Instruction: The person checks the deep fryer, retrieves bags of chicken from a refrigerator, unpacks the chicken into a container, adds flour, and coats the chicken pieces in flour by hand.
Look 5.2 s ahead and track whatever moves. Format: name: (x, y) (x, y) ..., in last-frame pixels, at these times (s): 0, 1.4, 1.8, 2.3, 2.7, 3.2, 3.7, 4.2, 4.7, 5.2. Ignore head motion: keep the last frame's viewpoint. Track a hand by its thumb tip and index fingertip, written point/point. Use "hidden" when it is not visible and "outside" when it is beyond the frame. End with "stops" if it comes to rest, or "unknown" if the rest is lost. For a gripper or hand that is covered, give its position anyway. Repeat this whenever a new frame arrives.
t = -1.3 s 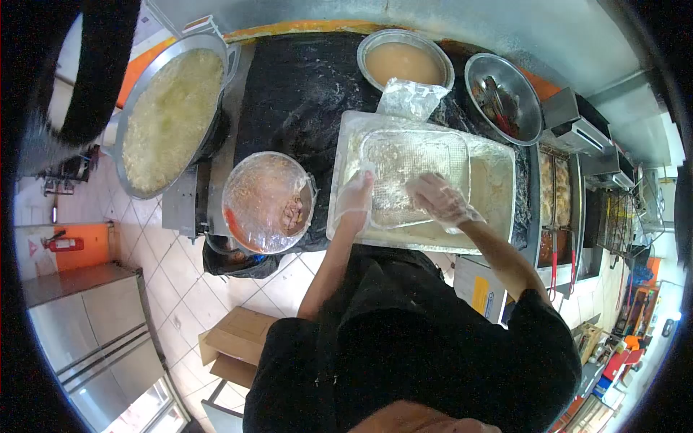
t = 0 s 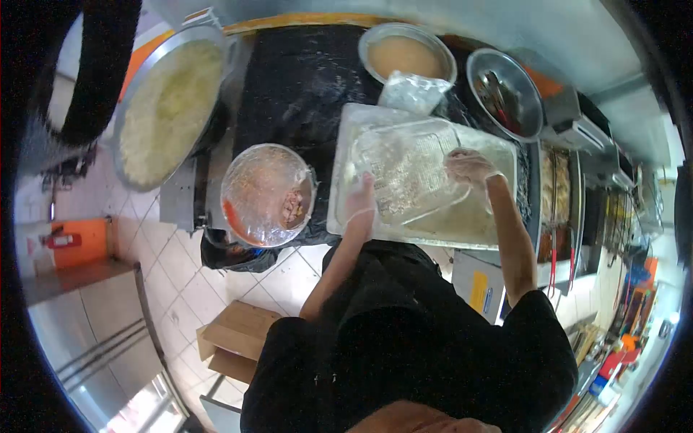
rectangular wire mesh sieve: (409, 173) (401, 170) (271, 204) (254, 258) (260, 253) (258, 249) (261, 246) (260, 240) (229, 255) (223, 254)
left hand: (368, 175)/(370, 186) (338, 208)/(356, 203) (205, 292)/(221, 266) (230, 284)/(231, 282) (225, 276)/(228, 278) (216, 270)/(218, 271) (207, 277)/(211, 279) (199, 282)/(206, 280) (206, 283)/(210, 277) (204, 291)/(207, 284)
right hand: (451, 162)/(448, 161) (467, 161)/(456, 156) (311, 240)/(305, 208) (241, 294)/(242, 279) (243, 286)/(249, 274) (243, 289)/(250, 274) (247, 284)/(251, 273) (248, 274)/(254, 266) (216, 269)/(199, 269) (211, 269)/(193, 267)

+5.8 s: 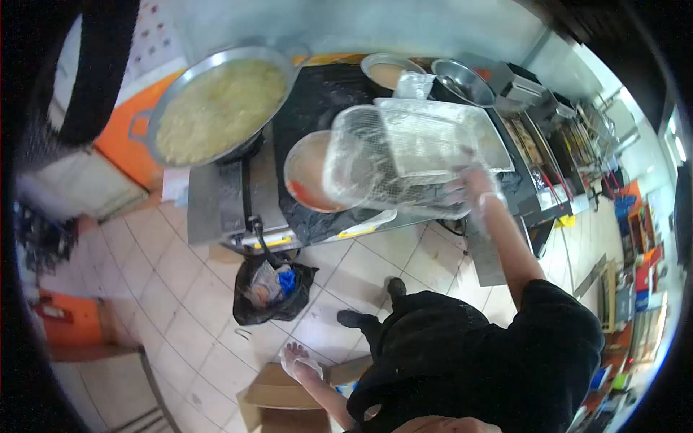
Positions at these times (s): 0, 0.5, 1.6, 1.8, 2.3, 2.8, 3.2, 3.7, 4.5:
rectangular wire mesh sieve: (398, 160) (470, 146) (476, 147) stops
red-handled fryer basket: (527, 146) (527, 146) (516, 142) stops
left hand: (284, 348)/(287, 342) (386, 198)/(384, 198) (414, 128)/(402, 135) (448, 141)/(432, 143) (413, 183)/(402, 181) (445, 223)/(436, 225) (457, 250)/(452, 253) (448, 276)/(436, 277) (444, 285)/(433, 285)
right hand: (461, 168)/(459, 156) (522, 163)/(512, 164) (562, 195)/(559, 199) (558, 201)/(557, 201) (558, 209)/(555, 211) (555, 206)/(553, 208) (546, 209)/(543, 208) stops

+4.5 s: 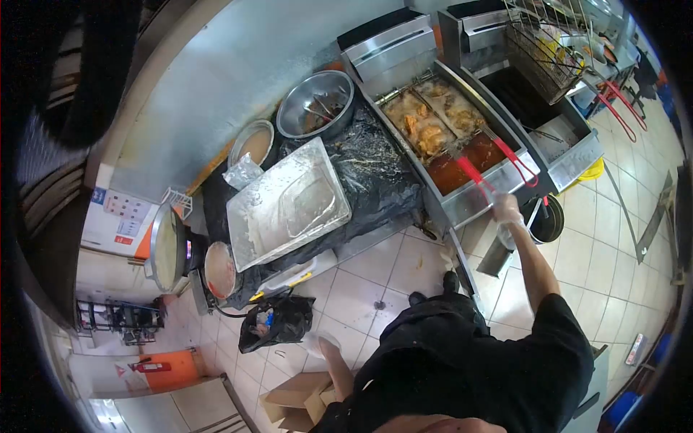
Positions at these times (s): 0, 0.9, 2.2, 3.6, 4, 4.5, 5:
left hand: (316, 337)/(312, 335) (325, 355)/(327, 353) (329, 354)/(332, 351) unknown
right hand: (482, 215)/(483, 216) (496, 204)/(486, 214) (491, 201)/(493, 207) (495, 196)/(495, 202) (490, 206)/(491, 208) (489, 205)/(493, 206) (491, 202)/(493, 199)

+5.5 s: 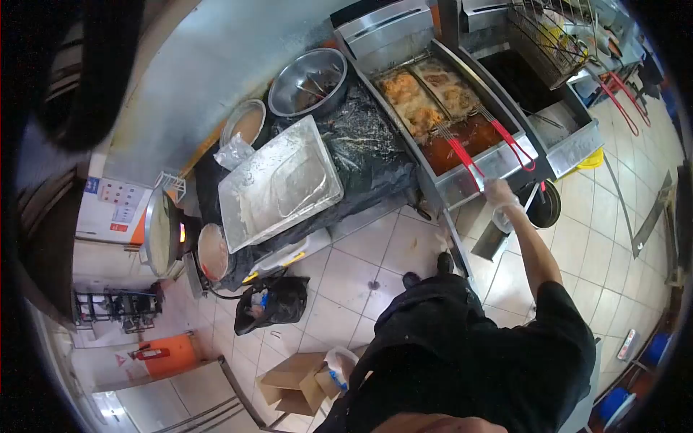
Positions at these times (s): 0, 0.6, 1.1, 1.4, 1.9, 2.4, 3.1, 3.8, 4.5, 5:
red-handled fryer basket: (412, 103) (411, 105) (409, 95) (427, 107) (426, 112) (420, 105) (422, 113) (415, 106) stops
right hand: (486, 191)/(486, 189) (455, 160)/(457, 167) (460, 181)/(459, 179) (485, 192)/(483, 205) (483, 192)/(479, 203) (482, 183)/(481, 199) (483, 186)/(488, 203) (467, 155)/(469, 168) (536, 151)/(531, 156) (512, 136)/(519, 148)

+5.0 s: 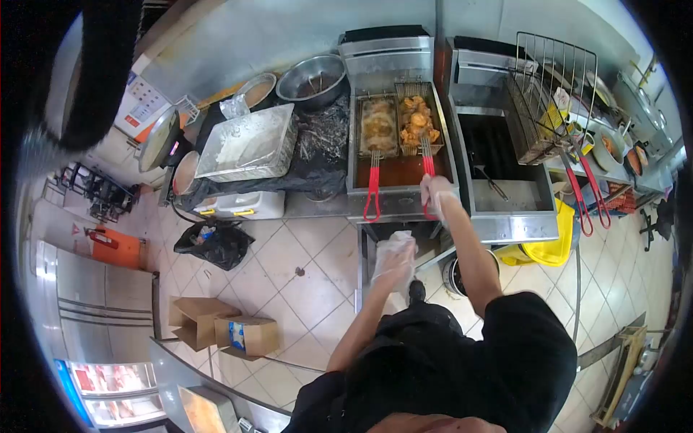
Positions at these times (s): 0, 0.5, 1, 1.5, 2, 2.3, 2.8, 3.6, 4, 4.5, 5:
red-handled fryer basket: (418, 120) (421, 133) (419, 134) (421, 136) (418, 139) (420, 141) (421, 144) (417, 123) (401, 126) stops
left hand: (411, 256)/(412, 247) (438, 252)/(433, 246) (443, 253)/(437, 245) (432, 259)/(427, 244) (440, 256)/(439, 254) (438, 252)/(436, 245) (424, 272)/(422, 261) (391, 281)/(393, 274) (284, 336)/(294, 336) (219, 358)/(229, 358) (207, 330)/(211, 332)
right hand: (424, 177)/(424, 189) (428, 207)/(425, 219) (428, 205)/(425, 222) (426, 227)/(422, 238) (427, 212)/(428, 223) (424, 201)/(421, 212) (420, 215)/(417, 225) (428, 167)/(428, 183) (362, 264)/(366, 261) (323, 302)/(328, 301) (237, 256)/(241, 255)

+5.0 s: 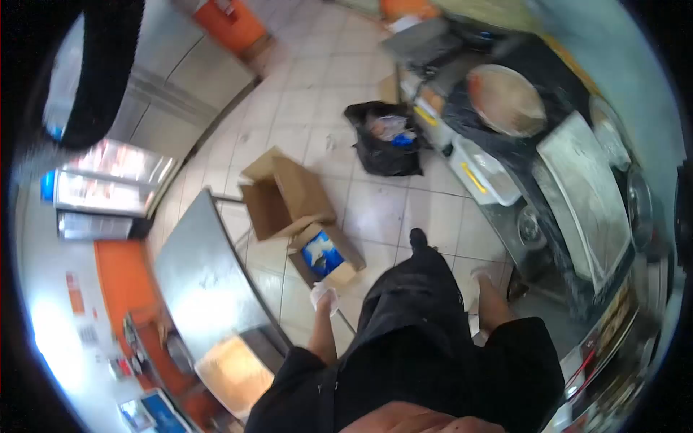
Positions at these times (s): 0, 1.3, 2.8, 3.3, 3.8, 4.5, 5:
glass refrigerator door with white notice: (103, 195) (103, 195) (91, 189) (89, 189) (84, 230) (90, 241) (95, 244)
left hand: (331, 287)/(333, 290) (215, 157)/(218, 161) (91, 178)/(90, 178) (89, 182)/(89, 182) (87, 226)/(87, 228) (93, 236)/(95, 239) (100, 226)/(102, 229)
right hand: (460, 257)/(460, 255) (230, 57)/(234, 60) (88, 174)/(89, 173) (89, 175)/(90, 173) (89, 191)/(90, 188) (87, 181)/(89, 178) (95, 168)/(96, 164)

